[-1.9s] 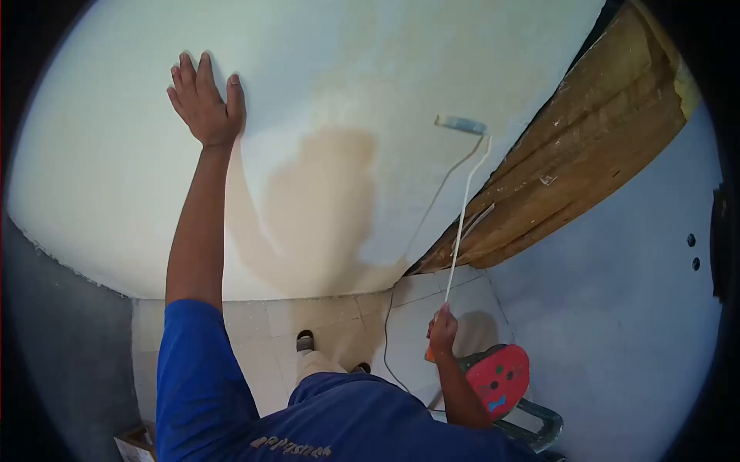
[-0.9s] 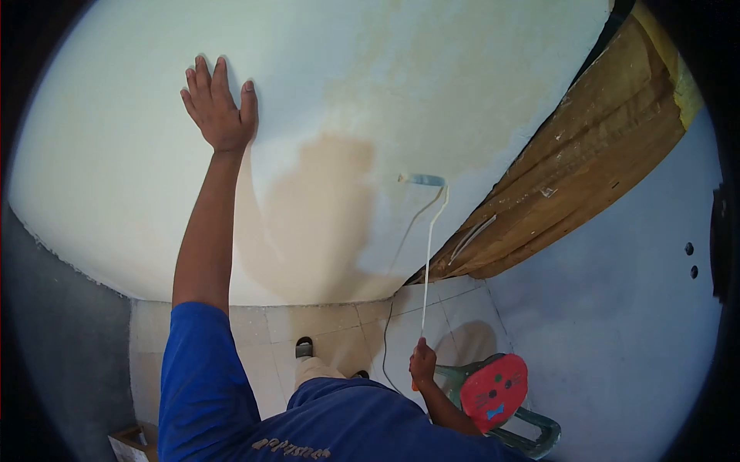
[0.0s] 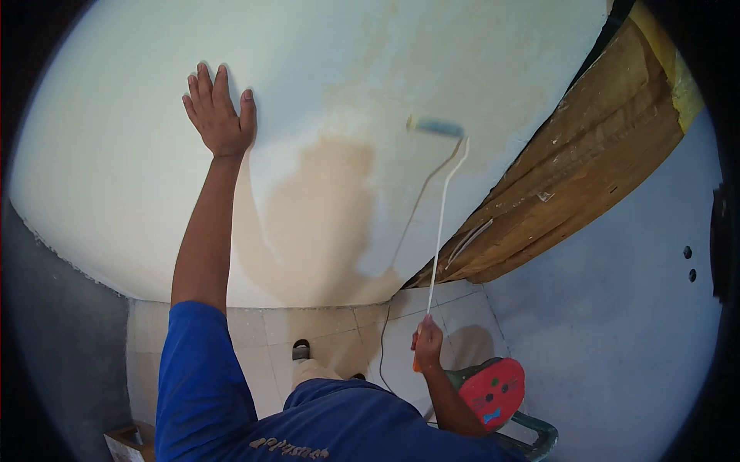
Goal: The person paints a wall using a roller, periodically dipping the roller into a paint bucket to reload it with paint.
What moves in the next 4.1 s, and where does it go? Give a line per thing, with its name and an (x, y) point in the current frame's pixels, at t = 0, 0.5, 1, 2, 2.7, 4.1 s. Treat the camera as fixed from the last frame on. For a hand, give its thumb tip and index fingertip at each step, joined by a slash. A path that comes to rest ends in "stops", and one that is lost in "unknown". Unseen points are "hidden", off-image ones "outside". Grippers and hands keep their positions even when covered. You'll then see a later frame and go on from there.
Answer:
long paint roller with orange handle: (441, 226) (458, 197) (427, 254) (472, 183) (450, 212) (404, 296)
right hand: (427, 319)/(418, 335) (433, 301)/(418, 311) (418, 342)/(408, 354) (439, 288)/(428, 302) (430, 307)/(423, 322) (409, 362)/(406, 376)

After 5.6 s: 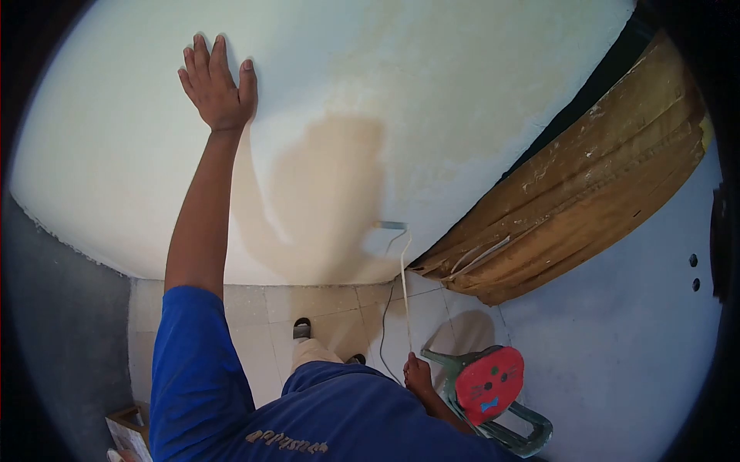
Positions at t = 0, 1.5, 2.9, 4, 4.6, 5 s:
long paint roller with orange handle: (405, 296) (442, 255) (398, 273) (202, 380) (156, 389) (151, 415)
left hand: (247, 60)/(223, 36) (250, 61)/(225, 37) (240, 310)/(229, 292) (218, 461)/(223, 461) outside outside
right hand: (409, 355)/(404, 371) (428, 329)/(420, 346) (384, 330)/(381, 335) (241, 401)/(246, 399) (165, 384)/(165, 382) (158, 409)/(157, 406)

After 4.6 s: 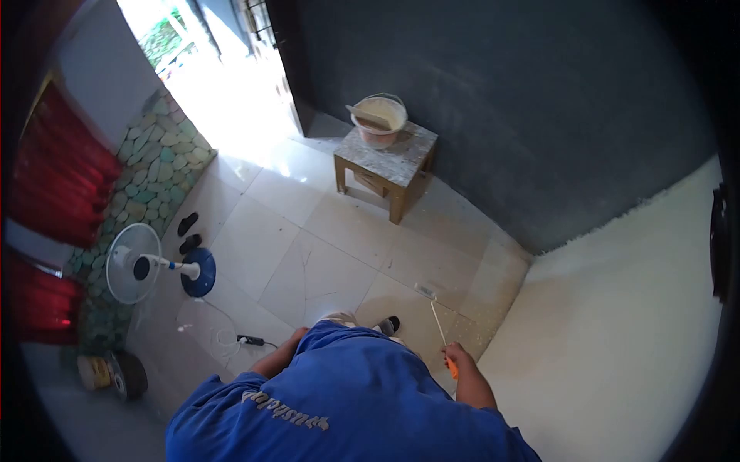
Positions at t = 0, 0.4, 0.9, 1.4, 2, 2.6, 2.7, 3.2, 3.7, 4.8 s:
long paint roller with orange handle: (441, 328) (420, 288) (422, 210) (403, 116) (388, 88) (383, 86) (380, 86) (366, 78) (358, 72) (355, 79)
left hand: (308, 331)/(308, 332) (297, 313)/(297, 316) (302, 218)/(301, 223) (290, 219)/(290, 227) (300, 160)/(299, 170) (302, 147)/(302, 154) (300, 145)/(301, 152) (302, 120)/(301, 126) (298, 124)/(296, 131) (296, 121)/(294, 128)
right hand: (438, 351)/(440, 353) (421, 316)/(425, 314) (418, 237)/(424, 230) (405, 142)/(410, 134) (398, 95)/(398, 98) (392, 89)/(393, 95) (386, 88)/(388, 94) (366, 77)/(372, 82) (355, 67)/(362, 71) (351, 79)/(357, 81)

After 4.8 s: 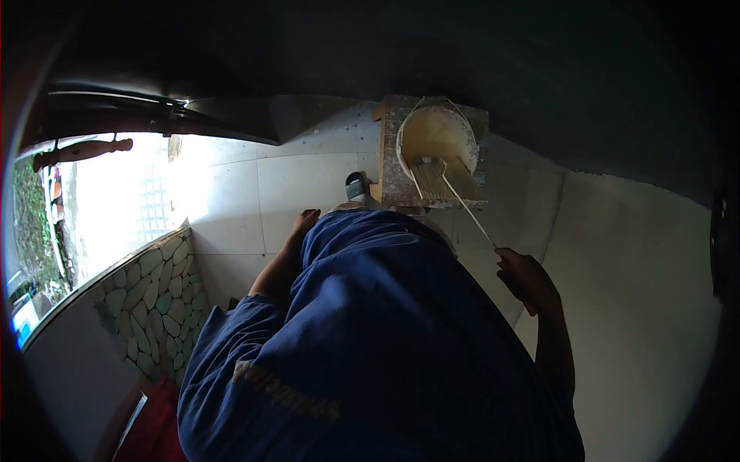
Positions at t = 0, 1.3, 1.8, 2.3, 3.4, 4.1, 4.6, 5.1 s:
long paint roller with orange handle: (476, 222) (484, 231) (480, 220) (499, 231) (496, 228) (484, 226) (482, 244) (469, 303)
left hand: (318, 210)/(316, 211) (320, 207)/(321, 210) (316, 211)/(314, 213) (318, 210)/(317, 213) (315, 214)/(314, 215) (313, 217)/(313, 219) (319, 214)/(319, 217) (339, 236)/(338, 236)
right hand: (499, 274)/(498, 254) (506, 277)/(503, 263) (503, 264)/(501, 250) (525, 282)/(524, 267) (521, 278)/(521, 264) (504, 278)/(506, 260) (499, 305)/(502, 283) (479, 367)/(482, 347)

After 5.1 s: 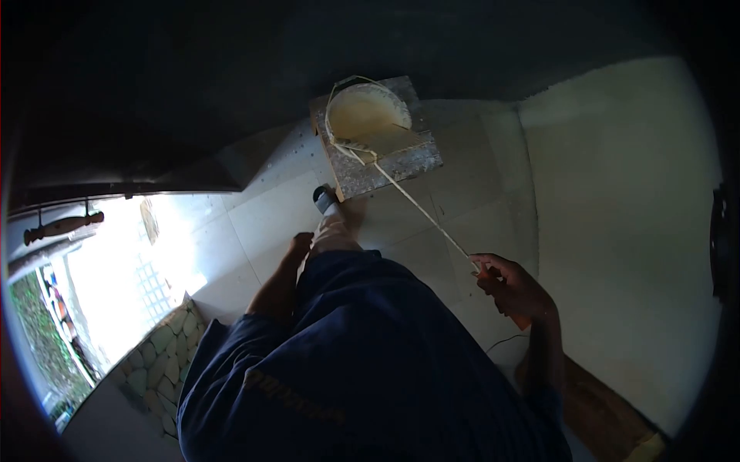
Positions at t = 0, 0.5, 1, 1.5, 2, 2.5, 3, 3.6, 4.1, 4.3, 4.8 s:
long paint roller with orange handle: (434, 221) (510, 309) (515, 368) (563, 370) (567, 371) (599, 394) (625, 411) (638, 426) (646, 436) stops
left hand: (311, 238)/(311, 239) (328, 258)/(327, 257) (423, 246)/(415, 247) (505, 257)/(500, 253) (521, 272)/(517, 265) (544, 305)/(538, 299) (574, 325)/(571, 320) (609, 350)/(610, 345) (613, 374)/(615, 369) (614, 379)/(616, 374) (613, 380)/(616, 376)
right hand: (482, 285)/(475, 264) (483, 385)/(483, 368) (488, 381)/(489, 377) (548, 371)/(546, 370) (553, 372)/(551, 372) (583, 395)/(584, 395) (612, 407)/(614, 409) (629, 421)/(631, 424) (638, 431)/(639, 434) (643, 435)/(645, 438) (636, 434)/(639, 437)

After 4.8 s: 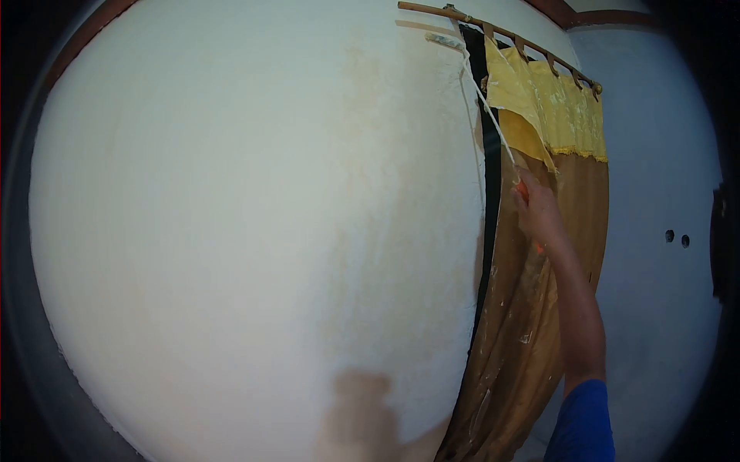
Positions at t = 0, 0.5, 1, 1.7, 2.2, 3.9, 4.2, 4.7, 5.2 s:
long paint roller with orange handle: (498, 129) (498, 129) (494, 183) (484, 235) (455, 364) (452, 160) (445, 282) (417, 427) (434, 377)
left hand: (384, 431)/(380, 415) (372, 434)/(369, 420) (352, 447)/(350, 433) (339, 461)/(339, 448) outside/(333, 459) unknown
right hand: (515, 190)/(517, 167) (513, 188)/(515, 162) (513, 277)/(520, 247) (495, 327)/(502, 300) (451, 445)/(458, 430) (465, 233)/(475, 207) (439, 375)/(454, 354) outside (433, 444)/(429, 452)

